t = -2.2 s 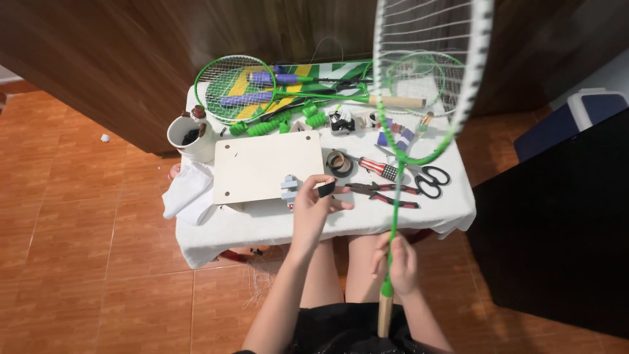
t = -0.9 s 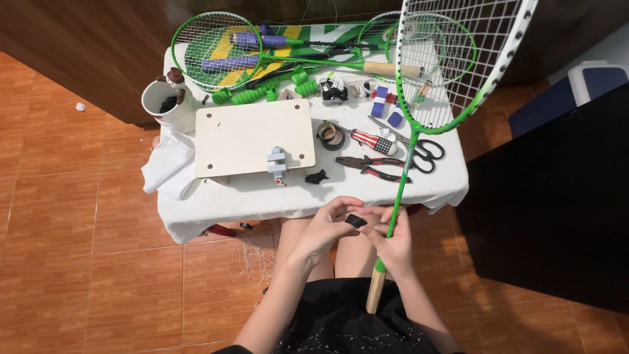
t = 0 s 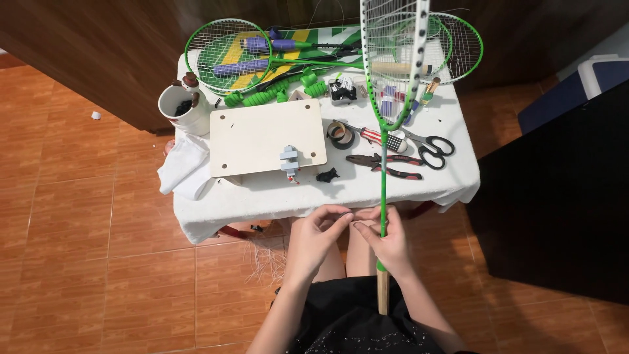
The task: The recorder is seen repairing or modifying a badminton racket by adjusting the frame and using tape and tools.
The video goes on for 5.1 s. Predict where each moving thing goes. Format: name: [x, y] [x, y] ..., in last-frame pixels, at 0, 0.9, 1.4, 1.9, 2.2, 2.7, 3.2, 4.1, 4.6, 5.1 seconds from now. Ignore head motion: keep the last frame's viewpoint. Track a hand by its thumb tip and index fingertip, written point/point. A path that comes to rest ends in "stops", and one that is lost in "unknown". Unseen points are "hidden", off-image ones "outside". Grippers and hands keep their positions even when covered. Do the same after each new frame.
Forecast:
green and white badminton racket with bare wooden handle: [384, 133] [428, 134] [432, 135] [422, 136] [393, 135] [367, 96] [326, 123] [307, 153] [310, 149] [320, 146]
red and black pliers: [380, 164] [380, 164] [380, 164] [380, 164] [380, 164] [380, 164] [380, 164] [380, 164] [381, 163] [354, 167]
left hand: [349, 217]/[348, 215] [324, 177]/[318, 171] [328, 182]/[317, 173] [327, 193]/[331, 172] [333, 204]/[334, 176] [341, 222]/[340, 204] [324, 256]/[316, 259] [287, 283]/[276, 279] [288, 280]/[278, 276] [291, 275]/[281, 271]
right hand: [360, 224]/[371, 216] [381, 220]/[394, 216] [384, 221]/[395, 219] [382, 225]/[389, 222] [390, 221]/[375, 212] [358, 187]/[354, 172] [312, 193]/[313, 176] [390, 179]/[398, 168] [398, 176]/[400, 179] [372, 177]/[374, 186]

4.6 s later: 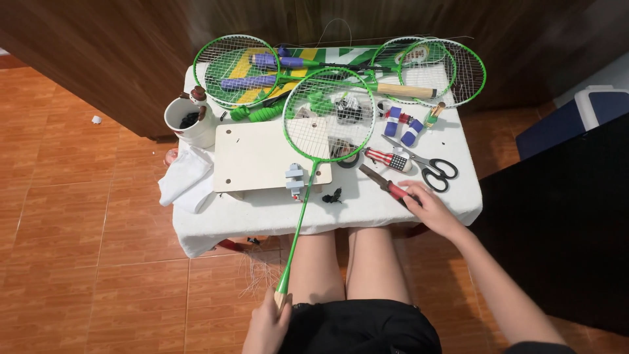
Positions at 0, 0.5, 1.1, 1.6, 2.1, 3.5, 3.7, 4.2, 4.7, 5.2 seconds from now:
green and white badminton racket with bare wooden handle: [314, 167] [325, 165] [335, 168] [333, 167] [332, 168] [329, 138] [336, 145] [344, 173] [354, 176] [332, 164]
red and black pliers: [389, 187] [364, 191] [364, 185] [361, 184] [360, 186] [368, 187] [368, 191] [370, 203] [368, 222] [367, 194]
left hand: [290, 300]/[280, 296] [294, 296]/[283, 291] [298, 296]/[287, 293] [286, 298]/[273, 279] [255, 318]/[253, 302] [262, 304]/[268, 299] [262, 299]/[255, 290] [266, 309]/[250, 293] [272, 313]/[256, 301] [260, 307]/[241, 294]
right hand: [404, 198]/[405, 200] [378, 198]/[380, 208] [374, 192]/[377, 200] [371, 188]/[372, 199] [361, 195]/[372, 212] [373, 205]/[368, 203] [376, 209]/[381, 220] [377, 215]/[389, 228] [380, 235]/[393, 243] [377, 207]/[381, 220]

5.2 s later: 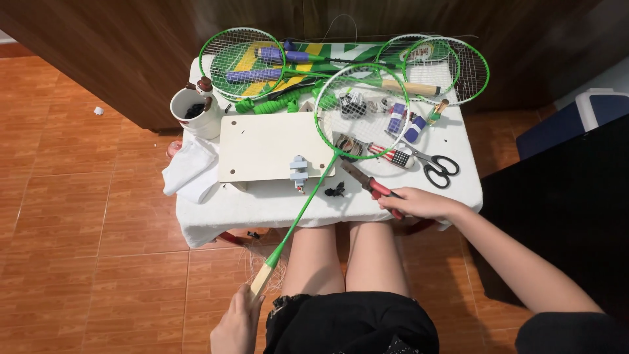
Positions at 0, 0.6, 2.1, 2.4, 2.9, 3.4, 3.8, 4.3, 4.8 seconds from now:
green and white badminton racket with bare wooden handle: [335, 157] [329, 153] [337, 157] [344, 154] [352, 101] [354, 117] [344, 119] stops
red and black pliers: [371, 186] [364, 175] [366, 173] [373, 176] [359, 220] [352, 214] [347, 210] stops
left hand: [262, 298]/[243, 285] [262, 299]/[245, 290] [239, 296]/[232, 269] [258, 292]/[259, 288] [302, 260]/[296, 253] [304, 263]/[296, 252] [312, 269]/[303, 268] [300, 255]/[298, 280] [303, 252]/[303, 272]
right hand: [381, 200]/[384, 213] [368, 188]/[379, 203] [369, 179]/[377, 198] [378, 189]/[384, 204] [368, 236]/[367, 232] [362, 230]/[363, 229] [356, 224]/[370, 234] [352, 223]/[373, 238] [353, 224]/[370, 233]

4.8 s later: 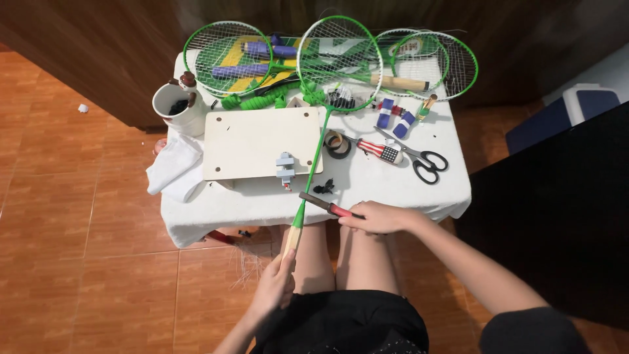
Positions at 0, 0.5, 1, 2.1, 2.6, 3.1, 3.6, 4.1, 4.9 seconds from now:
green and white badminton racket with bare wooden handle: [327, 114] [298, 53] [352, 47] [340, 39] [301, 65] [295, 9] [314, 46] [325, 98] [317, 120]
red and black pliers: [334, 209] [396, 190] [443, 152] stops
left hand: [291, 251]/[292, 270] [284, 249]/[291, 263] [331, 259]/[329, 259] [337, 240]/[336, 240] [324, 257]/[319, 258] [324, 228]/[320, 235] [332, 236]/[328, 244] [335, 242]/[328, 249] [319, 263]/[320, 261]
right hand: [342, 222]/[360, 230] [396, 202]/[400, 192] [371, 204]/[369, 188] unknown

